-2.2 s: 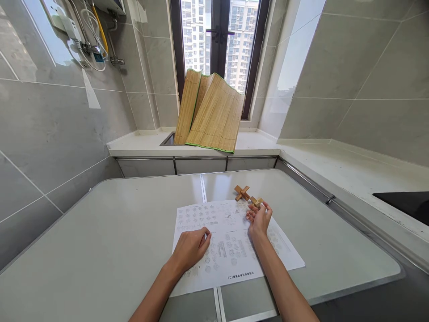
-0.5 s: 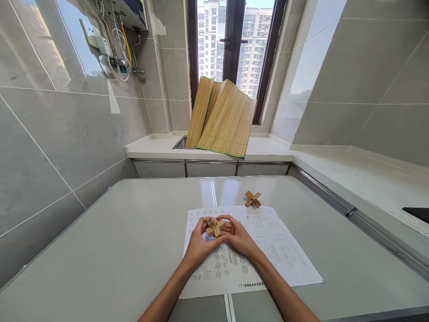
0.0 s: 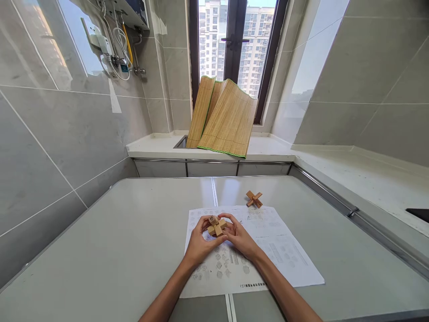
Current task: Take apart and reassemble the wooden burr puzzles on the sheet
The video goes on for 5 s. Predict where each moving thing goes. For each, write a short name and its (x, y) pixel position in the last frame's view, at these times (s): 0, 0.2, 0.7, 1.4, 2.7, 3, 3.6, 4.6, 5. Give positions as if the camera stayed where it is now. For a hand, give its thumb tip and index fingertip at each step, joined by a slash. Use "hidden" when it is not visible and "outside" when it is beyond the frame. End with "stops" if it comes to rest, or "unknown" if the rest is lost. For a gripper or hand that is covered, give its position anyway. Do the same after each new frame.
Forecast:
light wooden burr puzzle: (217, 226) (214, 224) (205, 218) (215, 224) (212, 232) (200, 227) (192, 225) stops
left hand: (225, 236)/(217, 220) (222, 233)/(214, 216) (214, 223)/(210, 214) (224, 235)/(218, 217) (218, 238)/(219, 223) (209, 229)/(206, 215) (220, 236)/(221, 220) (216, 237)/(220, 228) (216, 237)/(220, 233)
right hand: (220, 233)/(219, 218) (223, 229)/(217, 217) (224, 224)/(221, 222) (223, 224)/(220, 222) (220, 229)/(218, 236) (221, 228)/(220, 235) (223, 224)/(221, 230) (248, 208)/(254, 198) (254, 205)/(254, 211)

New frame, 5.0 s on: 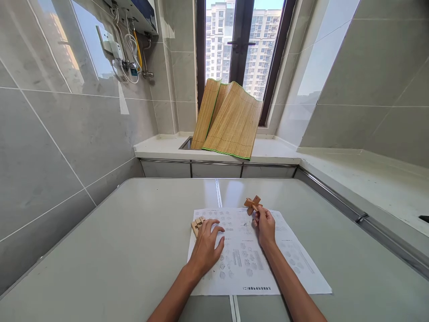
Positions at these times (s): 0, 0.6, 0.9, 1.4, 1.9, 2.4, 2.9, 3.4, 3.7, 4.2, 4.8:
brown wooden burr puzzle: (253, 206) (227, 227) (225, 229) (219, 228) (222, 231) (222, 232) (220, 232) (222, 234) stops
left hand: (220, 238)/(224, 234) (229, 242)/(219, 215) (230, 242)/(223, 218) (228, 241)/(219, 214) (231, 245)/(221, 216) (232, 246)/(221, 220) (230, 244)/(218, 216) (229, 244)/(223, 219) (231, 248)/(225, 219) (234, 249)/(220, 218) (234, 248)/(222, 222)
right hand: (258, 207)/(258, 214) (234, 223)/(238, 224) (232, 226)/(229, 223) (231, 224)/(229, 216) (228, 227)/(226, 226) (228, 228)/(227, 227) (229, 229)/(225, 227) (229, 236)/(221, 223) (233, 236)/(221, 224) (233, 224)/(220, 227) (229, 226)/(226, 226)

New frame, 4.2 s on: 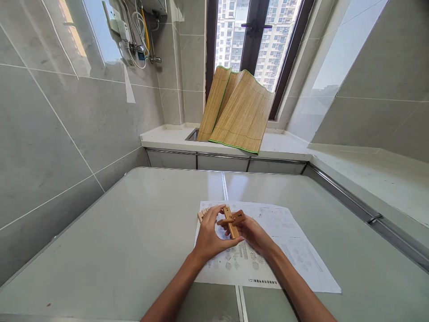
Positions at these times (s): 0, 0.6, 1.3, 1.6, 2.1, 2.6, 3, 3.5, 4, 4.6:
brown wooden burr puzzle: (231, 222) (232, 222) (236, 221) (234, 222) (224, 209) (226, 217) (225, 216) (227, 216) (228, 219) (221, 218)
brown notched wooden piece: hidden hidden (237, 208) (239, 204) (236, 209) (233, 215) (231, 219) (235, 217) (238, 220) (231, 219)
left hand: (242, 239)/(228, 208) (241, 238)/(230, 212) (238, 225)/(230, 211) (238, 226)/(235, 215) (226, 214)/(226, 205) (229, 226)/(231, 213) (226, 224)/(229, 209) (231, 225)/(226, 206) (224, 214)/(228, 208) (219, 214)/(222, 206)
right hand: (242, 215)/(227, 217) (237, 216)/(233, 217) (243, 211)/(244, 213) (246, 208)/(246, 210) (231, 219)/(229, 218) (232, 221)/(229, 212) (235, 218)/(233, 216) (242, 215)/(240, 216) (243, 215)/(242, 215) (240, 216)/(236, 216)

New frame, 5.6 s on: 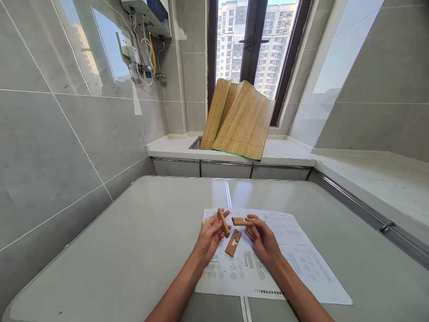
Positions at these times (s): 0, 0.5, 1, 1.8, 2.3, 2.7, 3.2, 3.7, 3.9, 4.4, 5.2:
light wooden burr puzzle: (206, 222) (206, 222) (206, 222) (206, 222) (206, 222) (209, 224) (208, 223) (207, 222) (208, 221) (211, 220) (226, 223)
brown wooden burr puzzle: (223, 223) (227, 228) (228, 235) (230, 238) (226, 241) (216, 238) stops
brown notched wooden piece: (242, 222) (243, 220) (244, 245) (241, 247) (240, 249) (233, 251) (225, 254) stops
left hand: (224, 221)/(224, 210) (229, 227)/(228, 219) (228, 233)/(227, 226) (229, 234)/(229, 230) (221, 226)/(221, 234) (203, 220)/(205, 220) (203, 220)/(205, 217) (206, 222)/(206, 218) (211, 228)/(207, 218) (212, 225)/(209, 215) (237, 235)/(227, 210)
right hand: (253, 219)/(248, 219) (254, 214)/(250, 219) (244, 221)/(250, 238) (244, 225)/(244, 231) (240, 227)/(238, 231) (236, 229)/(235, 233) (232, 233)/(231, 236) (238, 230)/(236, 232) (238, 230)/(237, 233) (241, 232)/(239, 234) (244, 228)/(239, 227)

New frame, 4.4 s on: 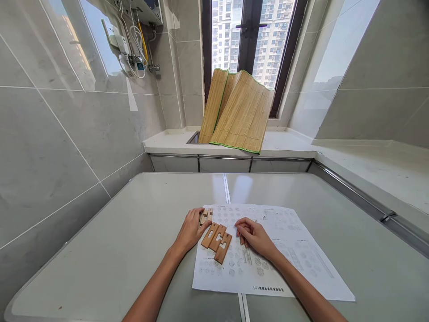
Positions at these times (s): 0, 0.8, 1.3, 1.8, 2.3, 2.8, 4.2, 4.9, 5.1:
light wooden burr puzzle: (206, 216) (221, 218) (247, 224) (248, 219) (260, 217) (262, 216) (231, 212) (235, 211) (237, 211)
light notched wooden piece: hidden hidden hidden (240, 214) (247, 228) (255, 244) (251, 232) stops
left hand: (209, 220)/(207, 210) (234, 230)/(224, 205) (256, 243)/(249, 207) (248, 229)/(238, 199) (247, 216)/(247, 211) (263, 256)/(263, 237) (228, 206)/(235, 211) (236, 216)/(237, 205) (239, 218)/(238, 205)
right hand: (238, 226)/(236, 228) (240, 222)/(236, 221) (249, 215)/(242, 210) (252, 211)/(249, 210) (264, 204)/(256, 207) (265, 204)/(258, 207) (256, 210)/(248, 208) (254, 211)/(250, 206) (251, 215)/(250, 212)

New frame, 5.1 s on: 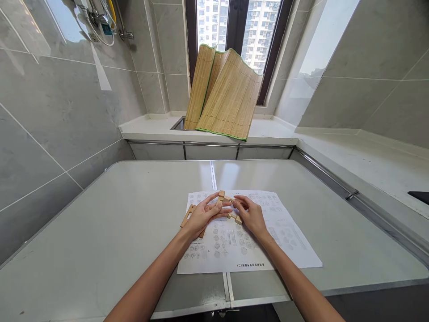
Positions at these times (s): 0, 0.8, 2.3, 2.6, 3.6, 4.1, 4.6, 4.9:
light wooden burr puzzle: (221, 198) (220, 208) (221, 201) (224, 205) (222, 214) (225, 213) (209, 200) (211, 201)
light notched wooden piece: (235, 217) (235, 217) hidden hidden hidden hidden (224, 209) (222, 208)
left hand: (222, 204)/(222, 192) (219, 200)/(228, 203) (226, 208)/(220, 193) (230, 214)/(224, 197) (222, 206)/(226, 203) (233, 226)/(230, 203) (220, 202)/(212, 191) (222, 207)/(214, 191)
right hand: (234, 202)/(234, 199) (234, 201)/(233, 205) (237, 200)/(229, 193) (234, 202)/(230, 205) (228, 207)/(228, 210) (230, 204)/(230, 212) (230, 207)/(231, 206) (228, 208)/(226, 211)

